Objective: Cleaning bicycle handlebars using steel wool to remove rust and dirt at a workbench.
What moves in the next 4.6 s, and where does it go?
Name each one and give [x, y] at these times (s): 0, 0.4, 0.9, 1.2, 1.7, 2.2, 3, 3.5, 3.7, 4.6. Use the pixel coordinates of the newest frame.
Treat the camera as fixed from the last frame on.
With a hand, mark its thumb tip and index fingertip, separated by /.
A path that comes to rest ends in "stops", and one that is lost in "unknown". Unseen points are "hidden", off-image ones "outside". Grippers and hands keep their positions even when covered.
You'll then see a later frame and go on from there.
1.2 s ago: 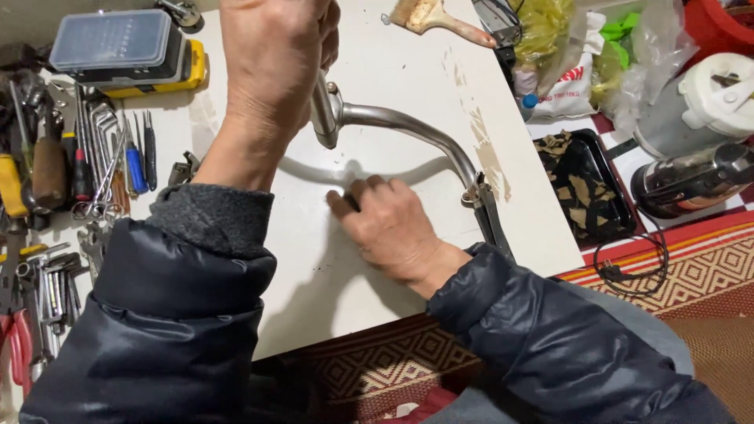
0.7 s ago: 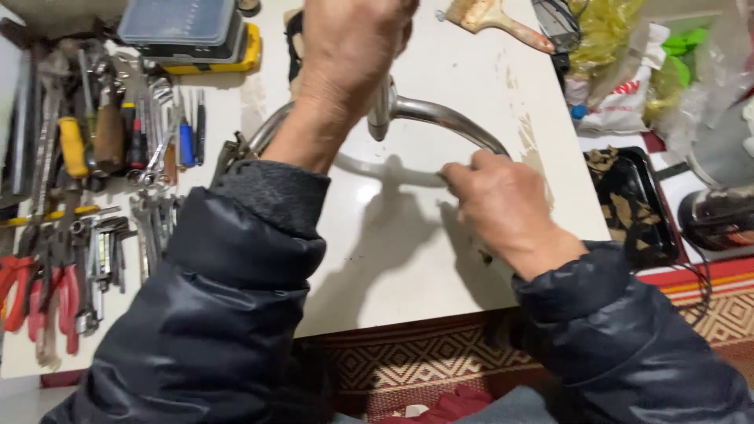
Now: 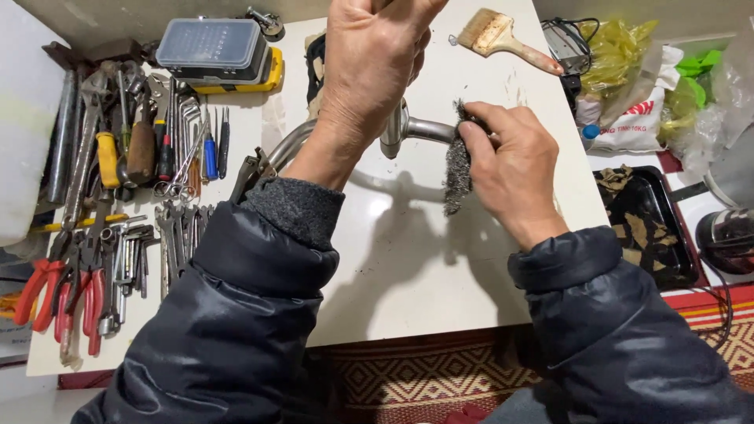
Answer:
steel wool wad: [457, 165] [444, 172] [430, 171] [415, 175] [422, 177] [415, 178] [448, 168] [449, 172] [434, 172] [440, 171]
left hand: outside/[388, 23] outside/[393, 29] outside/[402, 29] outside/[391, 35] outside/[417, 26] outside/[405, 30] outside/[404, 29] outside/[424, 23] outside/[402, 30] outside/[396, 25]
right hand: [467, 124]/[464, 108] [445, 133]/[442, 116] [437, 125]/[432, 123] [419, 120]/[427, 138] [434, 117]/[431, 134] [417, 118]/[423, 138] [473, 150]/[449, 130] [464, 131]/[454, 124] [447, 126]/[441, 134] [434, 128]/[420, 117]

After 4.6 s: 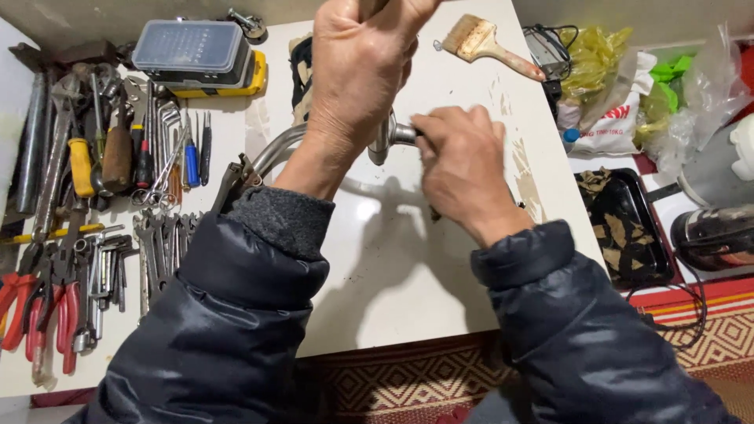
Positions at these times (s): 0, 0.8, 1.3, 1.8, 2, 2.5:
metal bicycle handlebar with stem: [385, 132] [386, 136] [389, 133] [398, 106] [397, 101] [363, 151]
steel wool wad: [429, 177] [452, 182] [456, 181] [456, 158] [454, 161] [442, 174]
left hand: outside/[385, 34] [418, 27]/[384, 53] outside/[391, 29] outside/[416, 23] outside/[418, 95] [416, 306]/[363, 295]
right hand: [422, 134]/[408, 124] [442, 148]/[444, 122] [434, 174]/[435, 124] [452, 125]/[450, 108] [454, 124]/[451, 107] [439, 129]/[436, 120]

